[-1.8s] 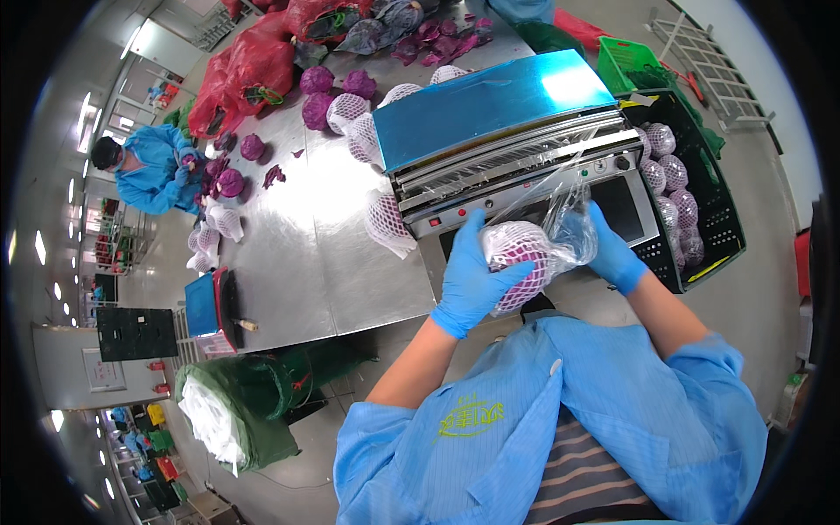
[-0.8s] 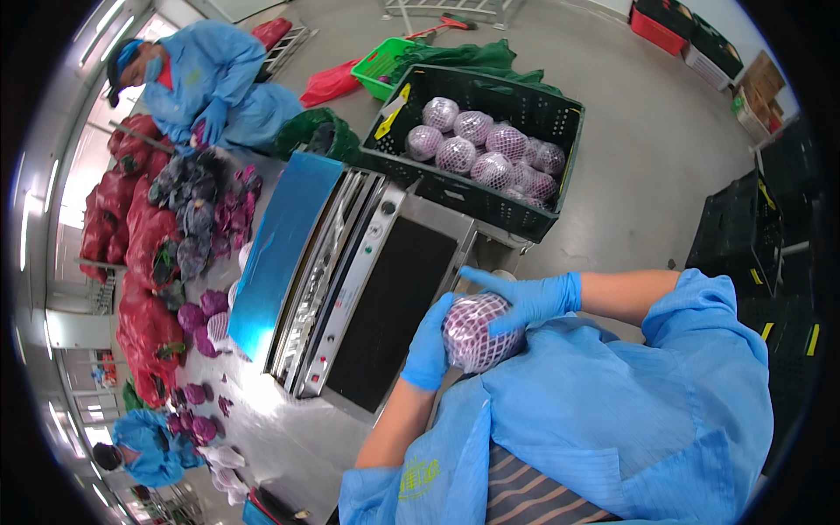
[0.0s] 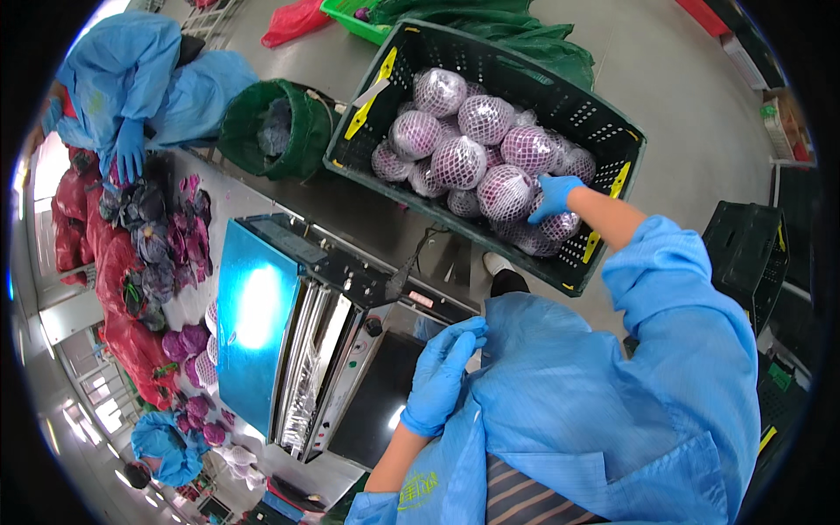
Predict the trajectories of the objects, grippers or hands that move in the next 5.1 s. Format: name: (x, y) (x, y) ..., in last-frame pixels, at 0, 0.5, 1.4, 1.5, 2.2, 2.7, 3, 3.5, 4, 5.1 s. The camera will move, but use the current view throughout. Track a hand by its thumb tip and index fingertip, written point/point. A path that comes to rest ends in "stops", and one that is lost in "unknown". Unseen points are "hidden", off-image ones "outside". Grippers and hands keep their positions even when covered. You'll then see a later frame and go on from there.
red cabbage: (193, 370) (193, 370) (220, 399) (227, 406) (275, 489) (294, 481) (277, 497) (294, 470) (284, 457) (286, 452)
left hand: (468, 340)/(479, 324) (269, 473)/(282, 460) (217, 415)/(207, 394) (225, 421)/(213, 401) (268, 508)/(276, 479) (319, 512)/(277, 508) (275, 511)/(261, 482) (287, 483)/(286, 464) (304, 497)/(299, 488) outside
right hand: (534, 223)/(543, 182) (502, 113)/(503, 85) (598, 310)/(609, 286) (539, 320)/(551, 287) (251, 491)/(257, 472) (266, 474)/(281, 473) (263, 493)/(289, 493) (280, 473)/(295, 451) (280, 463)/(271, 441) (292, 446)/(265, 440)

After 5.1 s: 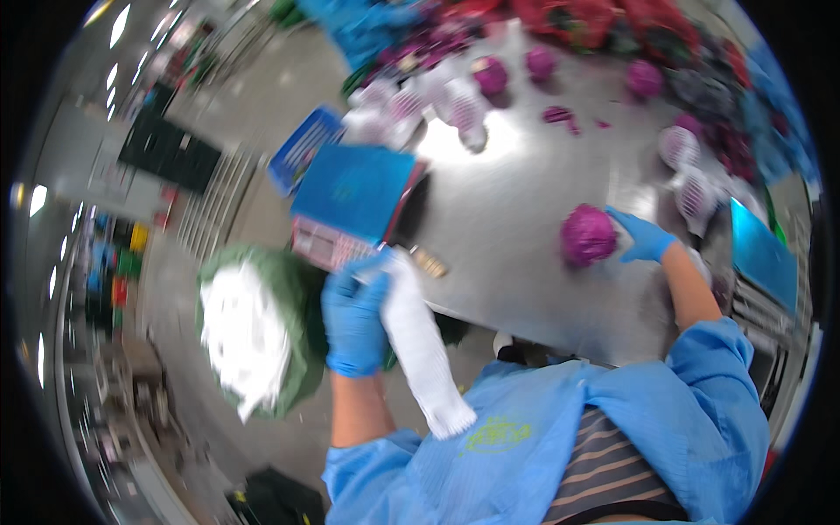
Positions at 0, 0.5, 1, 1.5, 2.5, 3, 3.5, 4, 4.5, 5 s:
red cabbage: (589, 235) (593, 234) (593, 234) (593, 234) (593, 234) (605, 243) (667, 298) (753, 348) (764, 392) (786, 367)
white foam net sleeve: (420, 344) (660, 332) (670, 317) (678, 297) (563, 260) (603, 247) (688, 291) (749, 354) (762, 392) (785, 367)
left hand: (382, 284)/(368, 254) (661, 268)/(657, 265) (670, 238)/(682, 256) (641, 280)/(648, 280) (511, 228)/(511, 232) (577, 212)/(588, 221) (663, 302)/(668, 285) (716, 324)/(724, 315) (763, 348)/(755, 351) (788, 366)/(785, 319)
right hand: (620, 253)/(608, 202) (686, 280)/(683, 265) (682, 298)/(670, 302) (701, 262)/(686, 264) (597, 271)/(601, 277) (636, 244)/(614, 242) (723, 269)/(713, 267) (757, 390)/(749, 388) (764, 387)/(748, 376) (792, 325)/(759, 346)

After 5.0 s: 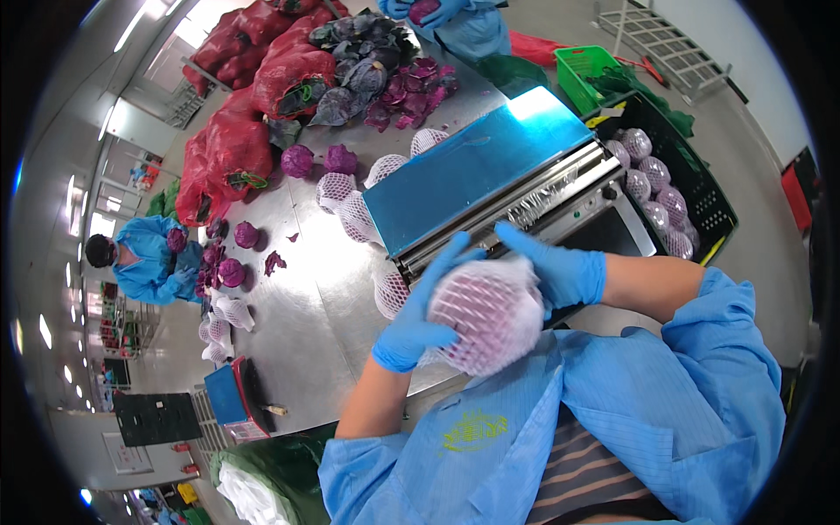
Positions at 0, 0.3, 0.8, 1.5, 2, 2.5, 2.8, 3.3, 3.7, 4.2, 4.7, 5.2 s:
red cabbage: (483, 315) (461, 167) (467, 161) (467, 159) (467, 159) (470, 160) (469, 155) (557, 300) (555, 298) (539, 296) stops
white foam net sleeve: (483, 315) (465, 171) (470, 164) (471, 161) (471, 161) (471, 161) (469, 155) (557, 300) (555, 299) (536, 290) (545, 298) (538, 298)
sheet of clear cling film: hidden hidden hidden (512, 224) (526, 186) (484, 157) (470, 162) (551, 285) (534, 301) (551, 271) (563, 276) (536, 299)
left hand: (455, 329)/(470, 240) (436, 162)/(430, 159) (434, 165)/(437, 167) (425, 263)/(444, 243) (303, 293)/(294, 259) (487, 201)/(425, 142) (476, 185)/(419, 136) (513, 278)/(539, 286) (490, 313)/(519, 322) (579, 321)/(585, 296) (545, 308)/(499, 269) (537, 298)/(504, 270)
right hand: (502, 222)/(484, 292) (455, 120)/(439, 150) (460, 132)/(445, 153) (582, 180)/(565, 174) (701, 167)/(690, 110) (517, 201)/(471, 129) (499, 190)/(471, 117) (575, 317)/(566, 267) (567, 308)/(554, 274) (569, 319)/(567, 278) (583, 236)/(559, 247) (544, 342)/(532, 296)

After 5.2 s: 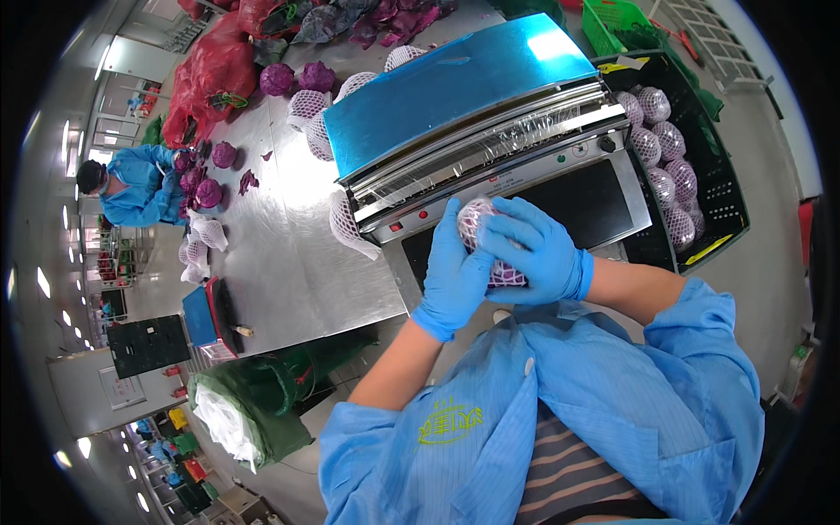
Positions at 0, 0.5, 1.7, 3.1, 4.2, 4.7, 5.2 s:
red cabbage: (492, 241) (462, 299) (729, 257) (713, 216) (712, 218) (701, 220) (735, 290)
white foam net sleeve: (492, 241) (461, 299) (730, 257) (713, 216) (712, 218) (701, 220) (735, 290)
sheet of clear cling film: (492, 241) (463, 296) (728, 257) (713, 216) hidden hidden hidden
dark green crate of wrapped cabbages: (673, 164) (673, 164) (673, 164) (673, 164) (669, 166) (651, 172) (702, 216)
left hand: (491, 241)/(462, 202) (399, 292)/(420, 254) (721, 232)/(723, 234) (688, 248)/(679, 251) (691, 257)/(690, 250) (682, 263)/(690, 257) (700, 328)/(706, 323)
right hand: (494, 293)/(483, 237) (480, 313)/(471, 266) (754, 254)/(741, 238) (745, 237)/(734, 224) (672, 97)/(659, 75) (601, 76)/(599, 75) (674, 102)/(675, 102)

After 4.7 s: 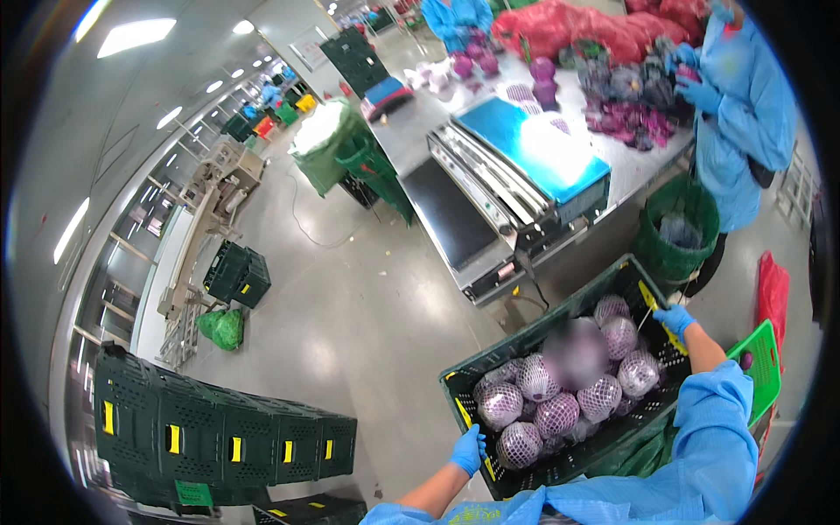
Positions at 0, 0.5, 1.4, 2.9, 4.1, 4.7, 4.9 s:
red cabbage: (520, 445) (433, 473) (270, 378) (226, 207) (244, 156) (257, 151) (258, 149)
white foam net sleeve: (520, 445) (433, 473) (270, 378) (226, 207) (244, 156) (257, 151) (258, 149)
dark green crate of wrapped cabbages: (567, 381) (515, 424) (326, 346) (243, 191) (259, 148) stops
left hand: (476, 422)/(483, 435) (401, 421)/(407, 435) (254, 343)/(264, 351) (210, 219)/(211, 218) (251, 144)/(251, 146) (262, 133)/(263, 135) (263, 130)/(263, 133)
right hand: (660, 314)/(664, 316) (644, 391)/(646, 395) (411, 336)/(424, 336) (264, 164)/(271, 164) (263, 143)/(264, 145) (249, 158)/(249, 161) (246, 160)/(246, 163)

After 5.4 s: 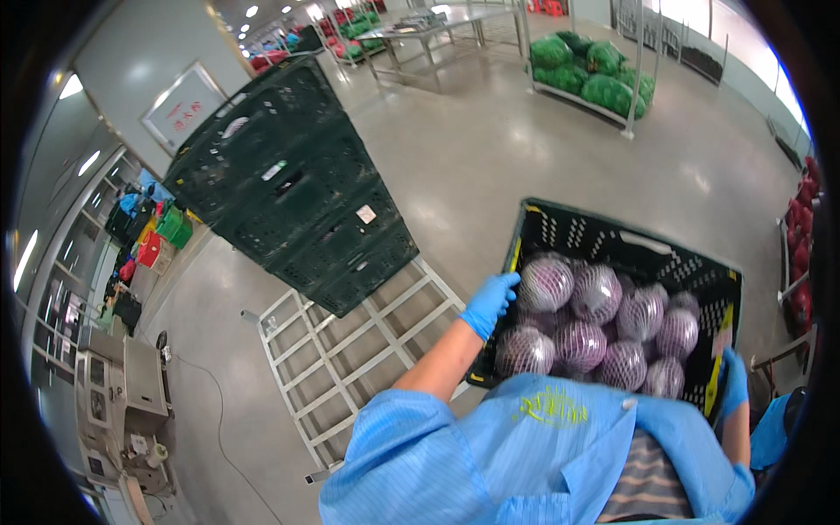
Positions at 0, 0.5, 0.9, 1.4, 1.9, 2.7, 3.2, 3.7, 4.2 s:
red cabbage: (525, 354) (536, 416) (577, 522) (632, 511) (638, 500) (595, 478) (599, 462) stops
white foam net sleeve: (525, 354) (536, 416) (577, 522) (632, 511) (638, 500) (595, 478) (599, 462) stops
dark green crate of wrapped cabbages: (608, 319) (609, 351) (604, 425) (568, 455) (553, 473) (538, 443) (533, 427) (531, 415) (534, 417)
left hand: (516, 270)/(515, 282) (494, 347)/(498, 355) outside/(490, 524) outside outside (560, 519)/(566, 517) (577, 505)/(581, 504) (570, 507)/(570, 512) (575, 505)/(573, 511)
right hand: (725, 346)/(724, 356) (724, 311)/(725, 318) (682, 266)/(678, 266) (522, 279)/(519, 277) (445, 341)/(455, 334) (484, 304)/(478, 306) (497, 310)/(496, 302) (499, 302)/(499, 293) (496, 299)/(496, 291)

